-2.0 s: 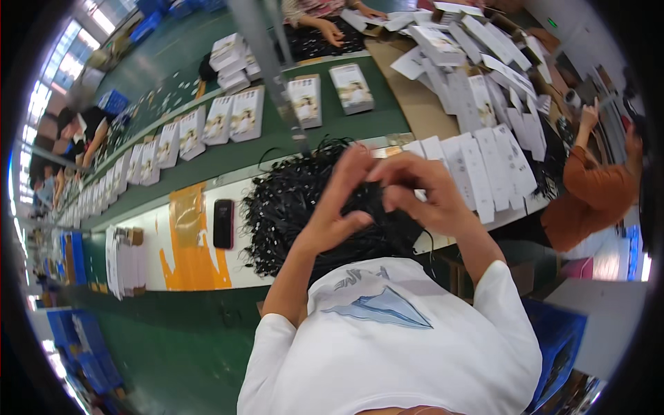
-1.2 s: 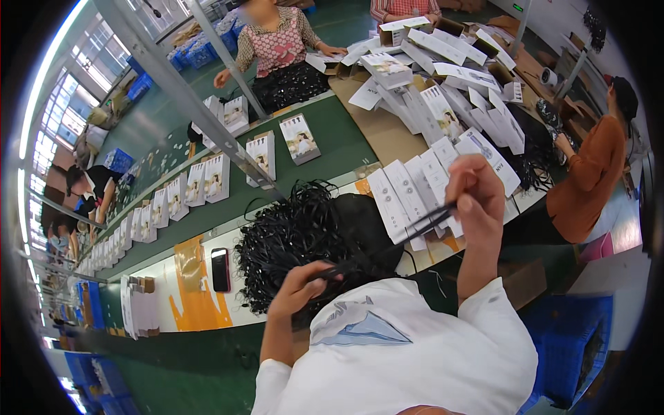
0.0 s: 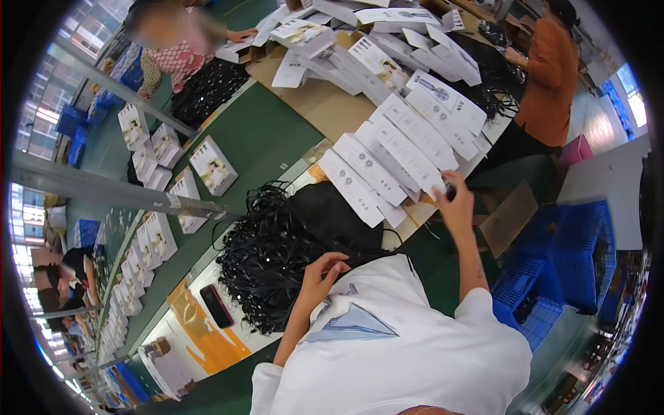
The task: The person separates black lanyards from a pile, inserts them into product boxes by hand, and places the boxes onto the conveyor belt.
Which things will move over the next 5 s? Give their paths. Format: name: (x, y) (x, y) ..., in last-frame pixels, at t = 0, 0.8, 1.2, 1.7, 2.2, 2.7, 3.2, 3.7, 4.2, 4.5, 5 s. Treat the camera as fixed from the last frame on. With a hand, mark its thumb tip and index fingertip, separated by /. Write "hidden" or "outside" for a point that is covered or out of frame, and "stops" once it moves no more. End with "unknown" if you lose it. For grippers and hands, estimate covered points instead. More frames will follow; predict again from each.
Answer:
white fan product box: (408, 156) (363, 140) (292, 270) (266, 265) (260, 165) (247, 136) stops
white fan product box: hidden hidden hidden hidden hidden hidden hidden (413, 146) (413, 146) (405, 148) (345, 223)
black lanyard: (449, 191) (453, 155) (388, 233) hidden hidden hidden hidden hidden hidden hidden hidden
black lanyard: hidden hidden hidden hidden hidden hidden (350, 185) (349, 267) (426, 185) (440, 179) hidden
left hand: (341, 266)/(347, 259) (302, 260)/(309, 246) (279, 302)/(277, 268) (305, 289)/(299, 262) (285, 203)/(282, 198) (276, 157)/(277, 158) (312, 230)/(319, 228) (338, 256)/(341, 245) (374, 249)/(383, 240) (353, 230)/(358, 223) (325, 250)/(309, 229)
right hand: (435, 188)/(446, 172) (429, 164)/(435, 158) (379, 230)/(374, 228) (310, 205)/(281, 205) (327, 193)/(321, 182) (348, 230)/(348, 227) (401, 139)/(395, 155) (357, 300)/(354, 292) (431, 171)/(429, 185) (433, 152)/(428, 162) (395, 223)/(398, 212)

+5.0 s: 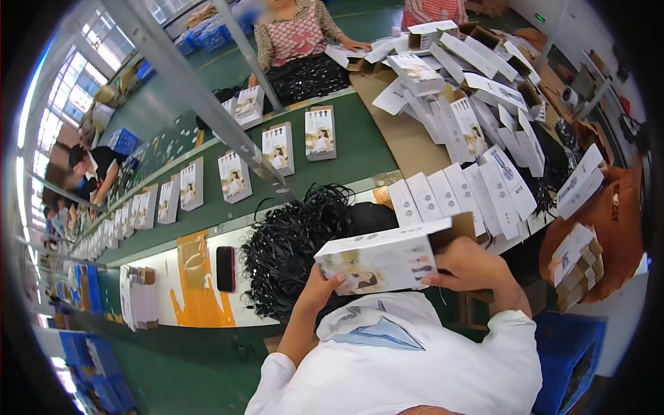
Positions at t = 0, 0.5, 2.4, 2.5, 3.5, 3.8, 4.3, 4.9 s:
white fan product box: (384, 259) (348, 243) (358, 135) (356, 134) (322, 143) stops
black lanyard: hidden hidden hidden hidden (350, 257) (383, 286) (411, 275) (436, 264)
black smartphone in red case: (225, 269) (225, 269) (200, 274) (199, 274) (204, 268) stops
left hand: (346, 276)/(338, 249) (325, 275)/(325, 259) (209, 274)/(189, 265) (209, 273)/(189, 265) (352, 264)/(351, 244) (369, 285)/(377, 273) (374, 316)/(380, 309) (415, 293)/(420, 281)
right hand: (427, 279)/(433, 270) (384, 211)/(385, 197) (383, 147)/(387, 141) (380, 144)/(385, 139) (362, 263)/(356, 259) (401, 276)/(397, 269) (382, 334)/(345, 274) (459, 243)/(446, 251)

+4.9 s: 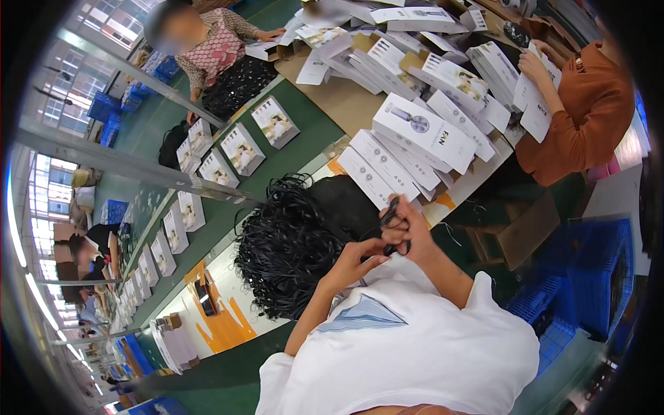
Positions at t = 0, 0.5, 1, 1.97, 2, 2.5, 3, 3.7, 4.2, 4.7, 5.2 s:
white fan product box: (366, 178) (370, 177) (360, 189) (307, 107) (306, 105) (298, 98) (297, 83) (259, 122) stops
black lanyard: (391, 223) (460, 190) (385, 156) hidden hidden hidden hidden hidden hidden hidden hidden
black lanyard: hidden hidden hidden hidden hidden hidden hidden (282, 196) (306, 208) (347, 187) (353, 208)
left hand: (382, 259)/(384, 244) (385, 202)/(398, 191) (355, 206)/(343, 177) (329, 236)/(325, 230) (327, 234)/(324, 229) (306, 218)/(307, 212) (305, 215)/(306, 210) (267, 203)/(279, 202) (295, 212)/(286, 195) (303, 226)/(295, 212) (360, 226)/(364, 220)
right hand: (405, 193)/(394, 207) (475, 168)/(456, 174) (380, 131)/(377, 145) (326, 125)/(336, 115) (325, 120)/(335, 111) (319, 100)/(324, 96) (323, 85)/(323, 88) (297, 184)/(289, 189) (327, 240)/(283, 214) (380, 150)/(375, 171) (351, 212)/(346, 202)

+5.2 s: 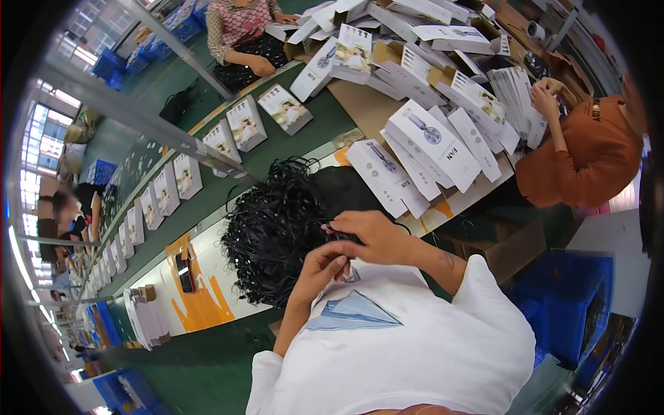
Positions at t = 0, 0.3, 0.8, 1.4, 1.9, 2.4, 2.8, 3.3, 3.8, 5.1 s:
white fan product box: (384, 176) (384, 176) (384, 176) (361, 253) (332, 219) (318, 224) (322, 235) (294, 215) (296, 127) (216, 150)
black lanyard: (340, 241) (376, 230) (415, 208) (405, 198) (330, 141) (324, 205) hidden hidden hidden hidden
left hand: (345, 259)/(352, 253) (355, 241)/(359, 225) (339, 234)/(326, 208) (339, 284)/(319, 232) (335, 258)/(311, 234) (329, 258)/(307, 234) (334, 259)/(310, 233) (312, 244)/(290, 228) (313, 236)/(302, 222) (211, 257)/(216, 247)
right hand: (338, 251)/(333, 234) (382, 240)/(387, 232) (417, 202)/(419, 198) (380, 200)/(393, 195) (368, 85)/(341, 121) (337, 237)/(331, 210) (346, 226)/(337, 229) (302, 186)/(288, 166) (310, 145)/(321, 131) (247, 286)/(255, 284)

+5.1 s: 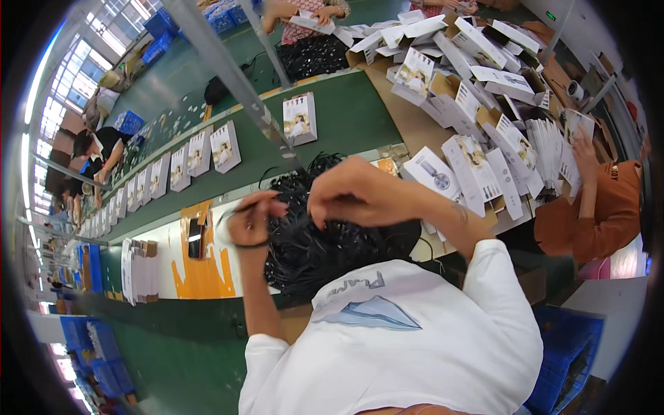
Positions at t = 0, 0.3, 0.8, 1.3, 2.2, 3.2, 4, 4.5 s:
white fan product box: (432, 176) (432, 176) (432, 176) (432, 176) (434, 192) (380, 215) (376, 207) (335, 134)
black lanyard: (272, 223) (292, 220) (331, 188) (371, 239) (465, 233) (448, 183) hidden hidden
left hand: (261, 205)/(269, 197) (310, 217)/(311, 201) (284, 218)/(296, 222) (363, 229)/(378, 220) (407, 200)/(429, 182) (354, 245)/(354, 216) (336, 236)/(332, 213) (320, 171)/(322, 168)
right hand: (329, 209)/(332, 213) (286, 212)/(300, 219) (448, 92)/(409, 91) (358, 251)/(349, 240) (468, 227)/(463, 227) (436, 199)/(434, 196) (431, 171)/(418, 152) (388, 201)/(386, 187)

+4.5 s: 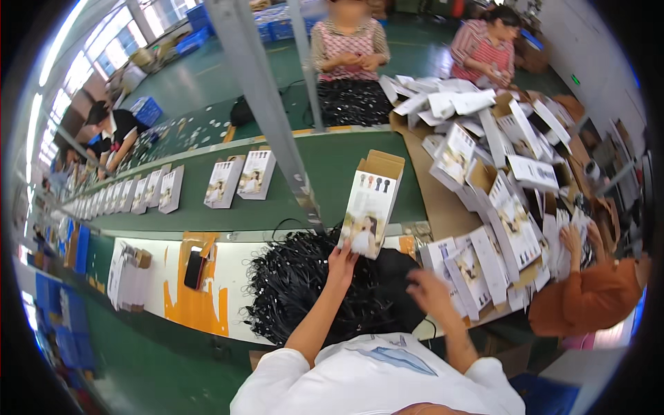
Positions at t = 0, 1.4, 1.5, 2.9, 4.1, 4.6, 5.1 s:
white fan product box: (370, 207) (293, 190) stops
white fan product box: hidden hidden hidden (468, 278) (373, 336) (374, 329) (367, 257)
black lanyard: hidden (429, 343) (427, 340) (507, 301) (430, 345) hidden hidden
left hand: (346, 241)/(347, 237) (422, 349)/(426, 344) (417, 339)/(420, 334) (397, 316)/(404, 309) (338, 353)/(341, 321) (335, 355)/(337, 316) (354, 307)/(343, 283)
right hand: (411, 292)/(413, 278) (429, 330)/(424, 317) (426, 332)/(421, 321) (502, 292)/(500, 297) (436, 344)/(435, 336) (430, 327)/(414, 313) (380, 298)/(389, 263)

